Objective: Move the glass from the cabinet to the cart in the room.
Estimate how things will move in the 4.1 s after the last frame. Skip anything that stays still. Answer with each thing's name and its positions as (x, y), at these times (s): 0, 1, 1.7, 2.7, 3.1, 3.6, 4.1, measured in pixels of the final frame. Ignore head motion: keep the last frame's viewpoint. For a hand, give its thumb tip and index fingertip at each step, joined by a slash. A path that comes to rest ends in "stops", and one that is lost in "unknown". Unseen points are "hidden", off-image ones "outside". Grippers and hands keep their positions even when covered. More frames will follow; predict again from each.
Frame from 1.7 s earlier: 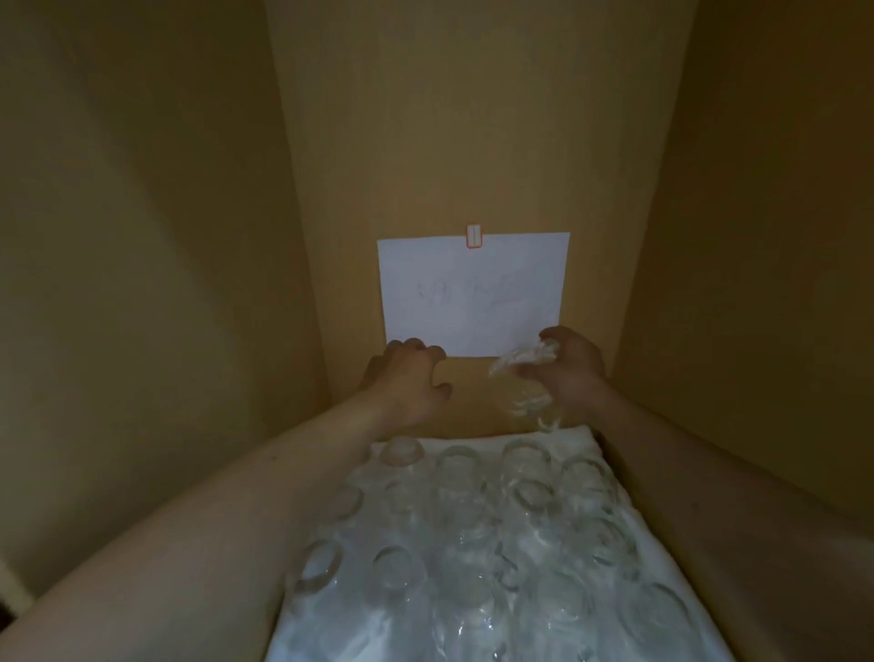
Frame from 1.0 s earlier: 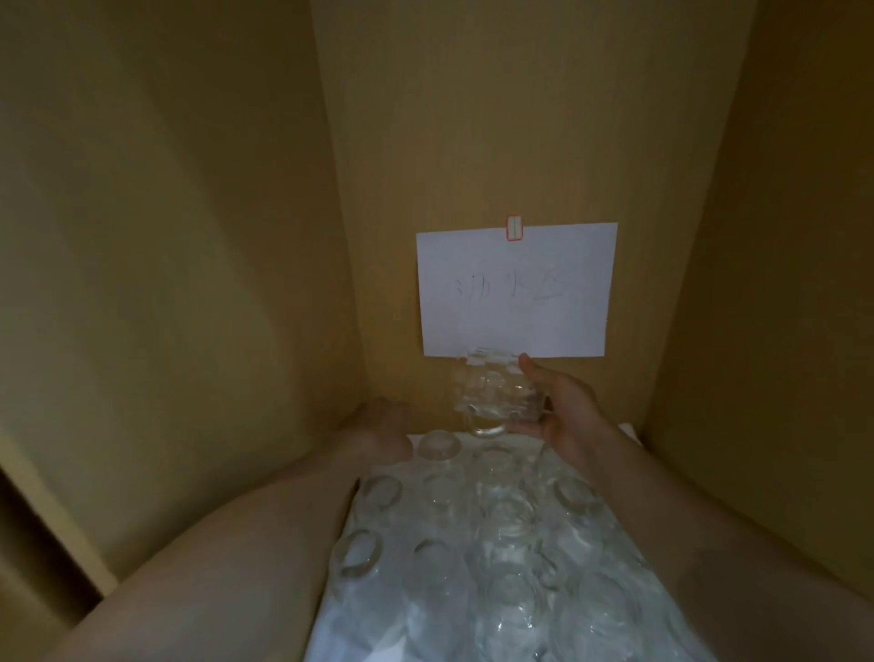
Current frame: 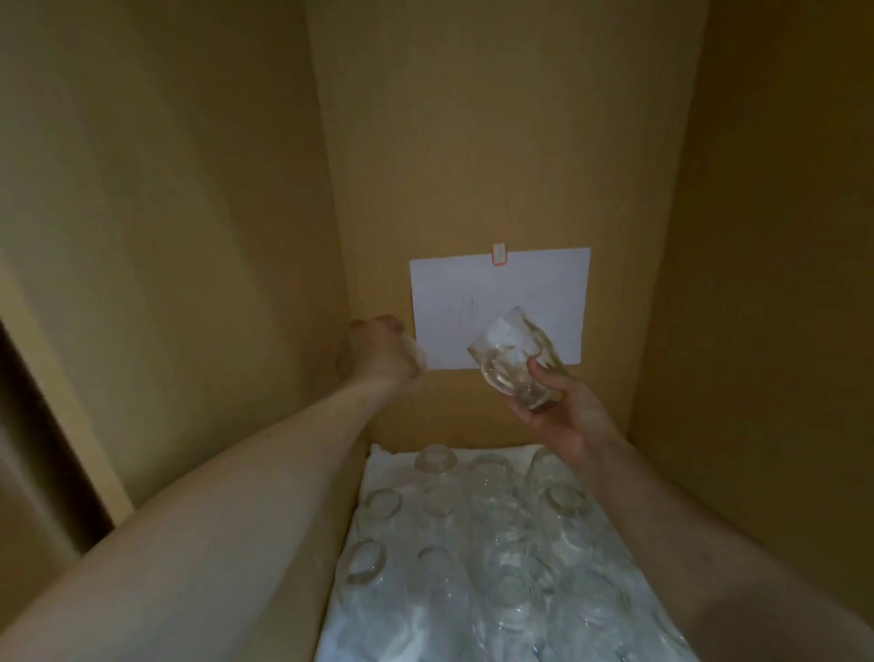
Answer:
dimpled glass mug: (518, 358) (758, 521) hidden hidden hidden hidden hidden
tall smooth glass: (382, 358) (498, 467) hidden hidden hidden hidden hidden
left hand: (415, 364)/(401, 329) (550, 454)/(540, 456) unknown
right hand: (524, 368)/(519, 354) (756, 522)/(719, 515) unknown

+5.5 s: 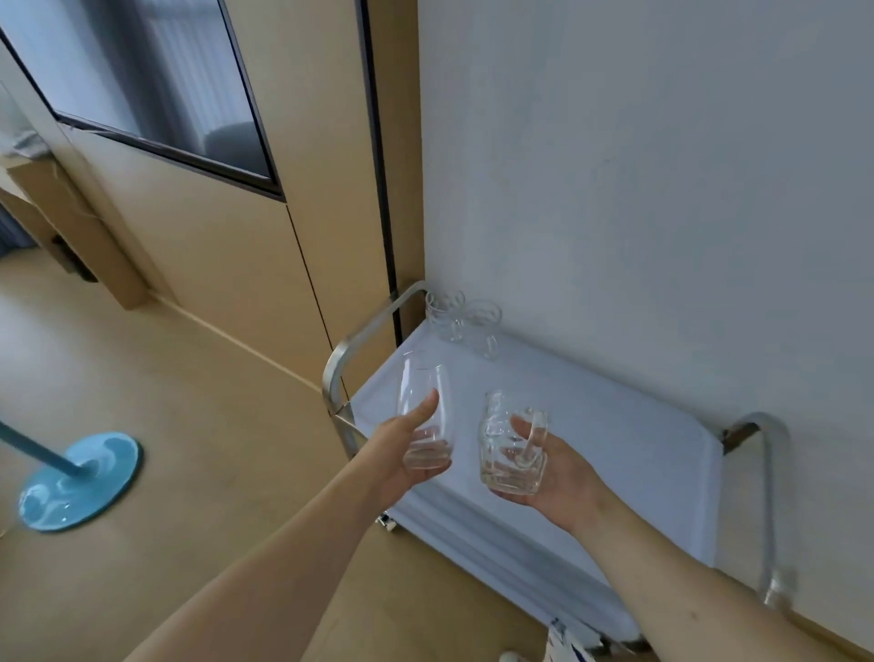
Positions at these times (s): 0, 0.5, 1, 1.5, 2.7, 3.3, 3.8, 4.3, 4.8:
dimpled glass mug: (513, 445) (525, 391) (528, 364) (522, 359) (526, 345) stops
tall smooth glass: (425, 414) (450, 354) (464, 342) (469, 340) (426, 354) (377, 406) (389, 505) (425, 529) (444, 489)
left hand: (440, 395)/(441, 428) (468, 349)/(450, 372) (480, 364)/(451, 350) (480, 366)/(459, 346) (433, 387)/(420, 360) (383, 441)/(374, 411) (394, 548)/(383, 505) (431, 560)/(421, 520) (455, 510)/(443, 478)
right hand: (511, 426)/(499, 429) (518, 367)/(518, 375) (512, 370)/(539, 340) (513, 368)/(532, 328) (485, 425)/(514, 400) (423, 491)/(455, 462) (426, 583)/(465, 547) (449, 573)/(482, 543) (464, 520)/(491, 497)

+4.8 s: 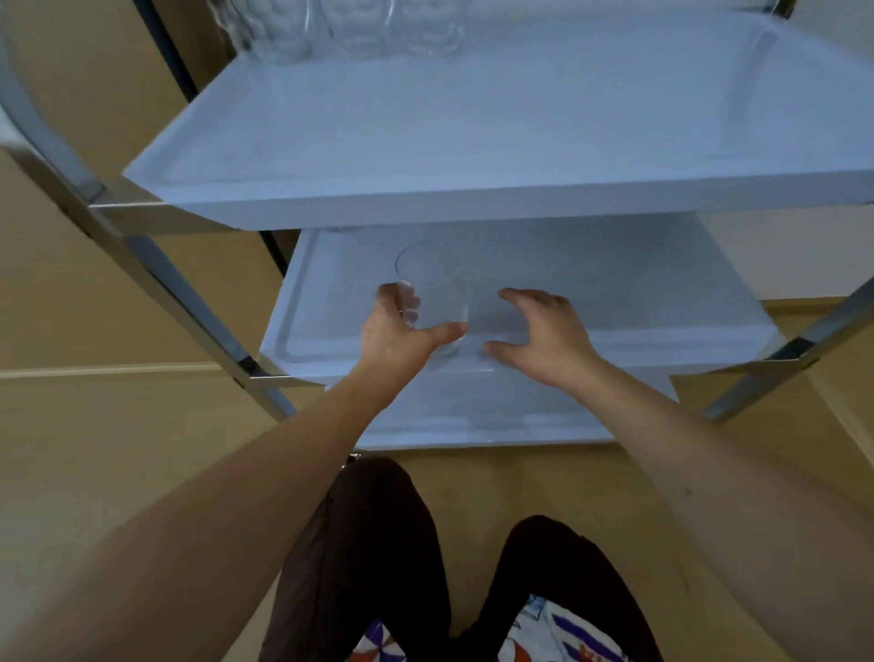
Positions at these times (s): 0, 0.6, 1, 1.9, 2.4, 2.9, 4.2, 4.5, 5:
tall smooth glass: (432, 296) (434, 269) (434, 267) (408, 184) (410, 180) (410, 194) hidden hidden hidden
left hand: (467, 325)/(416, 297) (464, 289)/(417, 261) (387, 308)/(372, 284) (389, 304)/(372, 294) stops
right hand: (484, 345)/(503, 293) (463, 336)/(479, 285) (426, 321)/(469, 259) (398, 217)/(433, 191) (399, 210)/(437, 180) (409, 243)/(441, 204) unknown

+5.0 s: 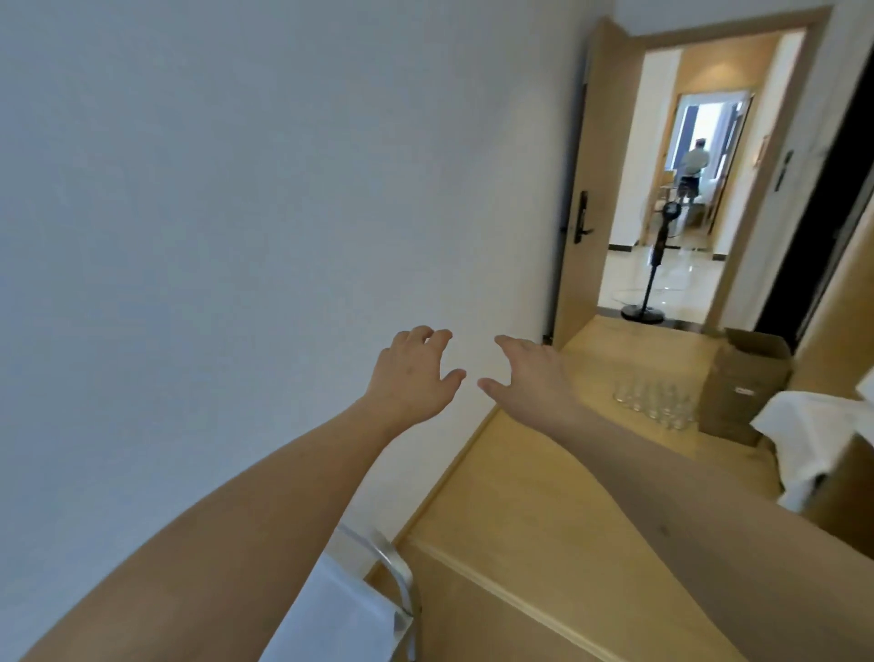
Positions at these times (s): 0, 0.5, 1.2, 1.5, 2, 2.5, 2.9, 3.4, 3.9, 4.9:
left hand: (461, 365)/(444, 328) (576, 338)/(564, 304) (724, 297)/(715, 269) (751, 296)/(747, 271) (774, 271)/(779, 252) (801, 270)/(814, 253) (873, 284)/outside outside outside outside
right hand: (478, 375)/(499, 335) (598, 356)/(628, 320) (727, 316)/(749, 295) (748, 316)/(770, 294) (774, 283)/(806, 270) (804, 290)/(845, 279) outside outside outside outside

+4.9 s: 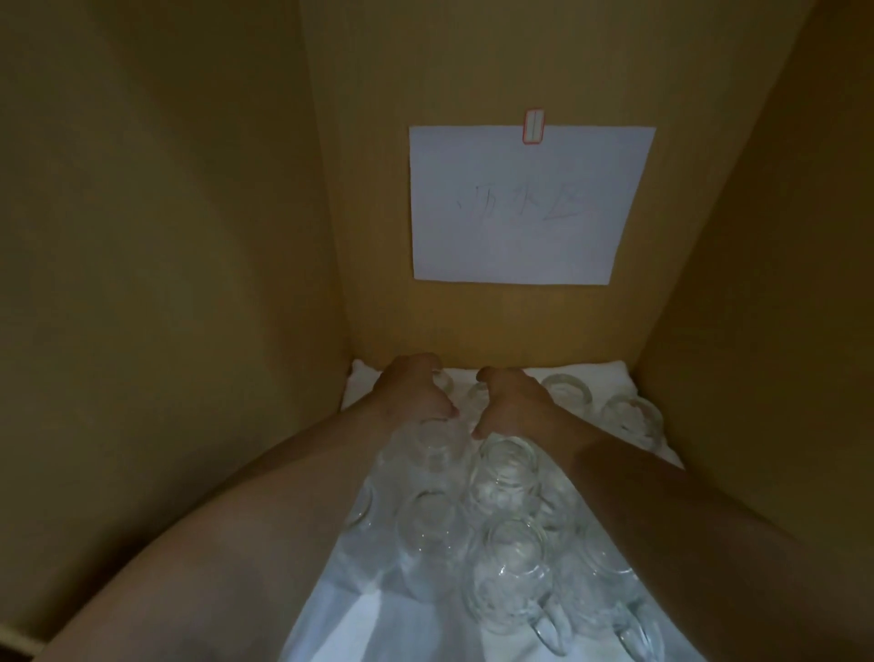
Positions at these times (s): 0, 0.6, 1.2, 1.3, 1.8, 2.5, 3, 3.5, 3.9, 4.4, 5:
dimpled glass mug with red sticker: (479, 405) (560, 288) (866, 358) outside outside hidden hidden hidden hidden hidden hidden
tall smooth glass: (436, 392) (400, 263) (596, 375) (637, 444) (607, 544) hidden hidden hidden hidden hidden hidden
left hand: (459, 415)/(438, 365) (461, 283)/(416, 222) (574, 395)/(609, 401) (626, 438)/(647, 471) (705, 627)/(598, 511) unknown
right hand: (469, 439)/(481, 376) (554, 269)/(600, 250) outside/(779, 350) outside/(839, 412) outside/(847, 512) unknown

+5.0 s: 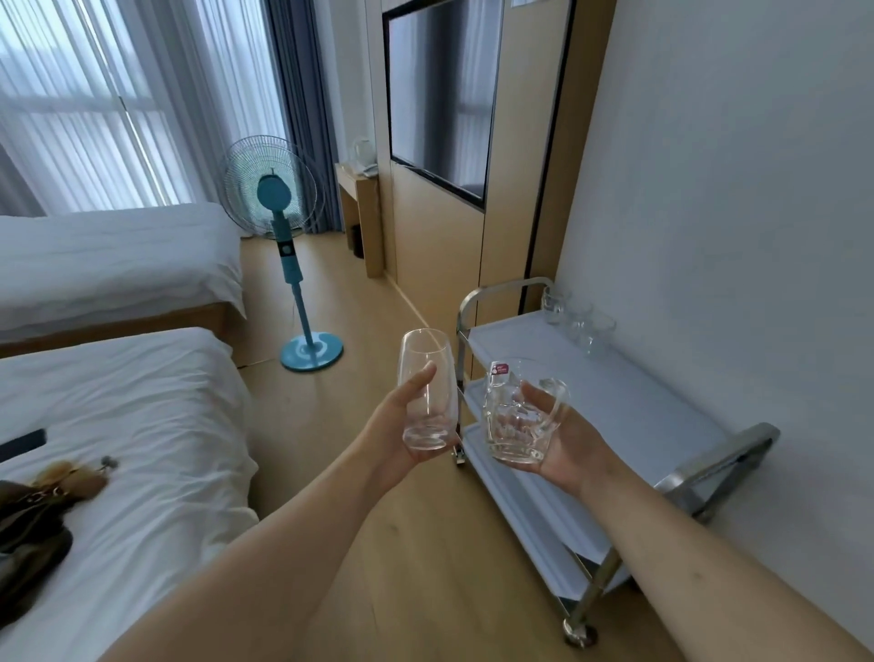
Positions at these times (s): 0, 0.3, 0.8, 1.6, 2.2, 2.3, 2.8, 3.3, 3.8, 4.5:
dimpled glass mug with red sticker: (520, 414) (500, 342) (526, 305) (586, 326) (590, 338) (598, 341) (620, 349) stops
tall smooth glass: (429, 390) (427, 319) (469, 285) (545, 287) (552, 310) (557, 311) (564, 325) (570, 326) (561, 333) (498, 331)
left hand: (442, 372)/(452, 388) (440, 303)/(444, 323) (481, 272)/(481, 290) (554, 274)/(552, 297) (562, 304)/(555, 315) (569, 310)/(558, 315) (575, 335)/(563, 322) (575, 341)/(567, 322) (562, 346)/(558, 329) (494, 341)/(496, 328)
right hand: (526, 384)/(502, 387) (503, 320)/(484, 327) (531, 285)/(511, 294) (589, 307)/(582, 317) (584, 325)/(588, 336) (590, 329)/(598, 339) (598, 350)/(634, 348) (604, 358)/(638, 346) (615, 380)/(641, 378) (499, 370)/(526, 375)

